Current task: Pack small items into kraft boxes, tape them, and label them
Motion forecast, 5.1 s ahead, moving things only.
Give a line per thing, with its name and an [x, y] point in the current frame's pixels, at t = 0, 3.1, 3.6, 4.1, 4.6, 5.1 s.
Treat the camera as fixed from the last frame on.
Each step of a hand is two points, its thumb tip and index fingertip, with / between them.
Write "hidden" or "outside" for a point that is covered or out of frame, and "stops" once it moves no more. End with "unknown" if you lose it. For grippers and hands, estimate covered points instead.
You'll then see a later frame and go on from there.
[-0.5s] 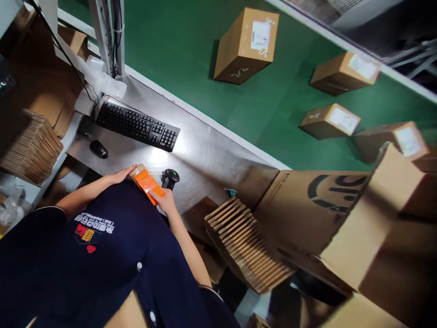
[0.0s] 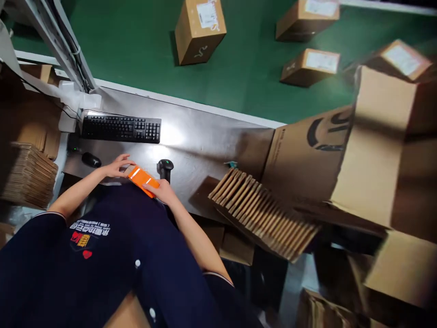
orange tape dispenser: [143, 180] hidden hidden [191, 179] stops
small kraft box: [128, 171] [143, 175] [143, 175] [138, 176] [128, 170] [128, 170]
white shipping label: hidden hidden hidden [137, 113] [139, 167] [150, 168]
left hand: [129, 179]/[134, 166] outside outside [128, 131]/[128, 135] [123, 175]/[125, 179] [130, 160]/[132, 166]

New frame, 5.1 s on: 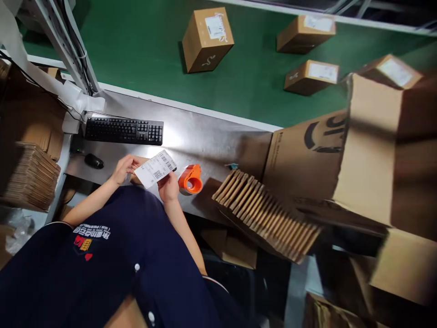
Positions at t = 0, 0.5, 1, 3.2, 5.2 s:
white shipping label: [155, 169] [145, 170] [142, 170] hidden hidden
left hand: [136, 160]/[137, 166] [140, 166]/[135, 169] [135, 168]/[134, 170] [172, 217]/[193, 201] unknown
right hand: [165, 168]/[161, 167] [156, 168]/[155, 174] [150, 170]/[150, 173] unknown

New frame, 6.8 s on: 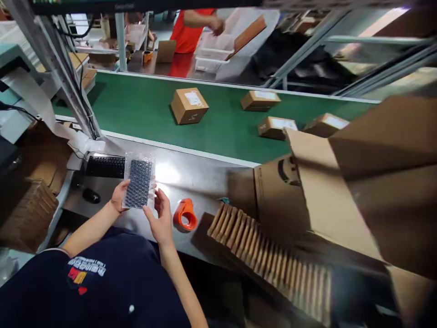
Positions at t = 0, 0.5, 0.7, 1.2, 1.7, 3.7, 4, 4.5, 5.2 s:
bubble-wrapped red and black item: [139, 181] [108, 188] [93, 204] [81, 188] [80, 192] [59, 204] [92, 193] [82, 196] [84, 191]
left hand: [133, 180]/[144, 184] [97, 192]/[114, 188] [89, 196]/[102, 187] [72, 203]/[74, 181] [90, 203]/[72, 181] [69, 211]/[61, 191] [92, 203]/[94, 183] [88, 209]/[91, 192] [69, 182]/[75, 174]
right hand: [144, 205]/[155, 189] [113, 205]/[116, 202] [113, 207]/[114, 201] [95, 191]/[99, 185] [82, 194]/[81, 197] [62, 207]/[52, 207] [91, 190]/[95, 189] [75, 190]/[83, 203] [87, 197]/[88, 192]

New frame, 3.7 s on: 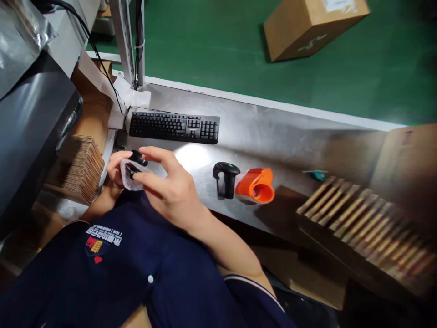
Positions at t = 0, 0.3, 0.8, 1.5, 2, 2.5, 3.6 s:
bubble-wrapped red and black item: [133, 171] [159, 158] [146, 162] [146, 155] [145, 152] [147, 149] [180, 153]
left hand: [140, 180]/[126, 155] [157, 170]/[159, 145] [153, 177]/[154, 156] [133, 144]/[132, 133] [129, 140]/[127, 128] [124, 137]/[124, 132] [170, 147]/[170, 144]
right hand: [143, 177]/[133, 176] [164, 155]/[163, 153] [144, 154]/[150, 169] [152, 163]/[147, 156] [153, 158]/[144, 146] [164, 153]/[164, 152] [213, 170]/[210, 169]

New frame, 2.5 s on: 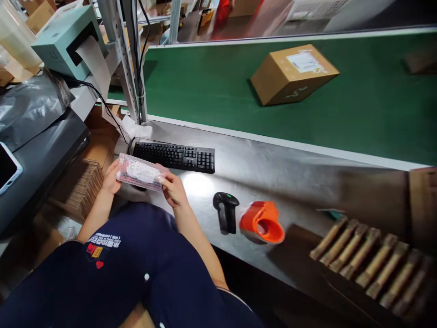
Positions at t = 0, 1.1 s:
bubble-wrapped red and black item: [141, 173] [177, 180]
left hand: [123, 162]/[124, 158] [168, 174]/[168, 171]
right hand: [154, 177]/[156, 176] [208, 200]/[206, 198]

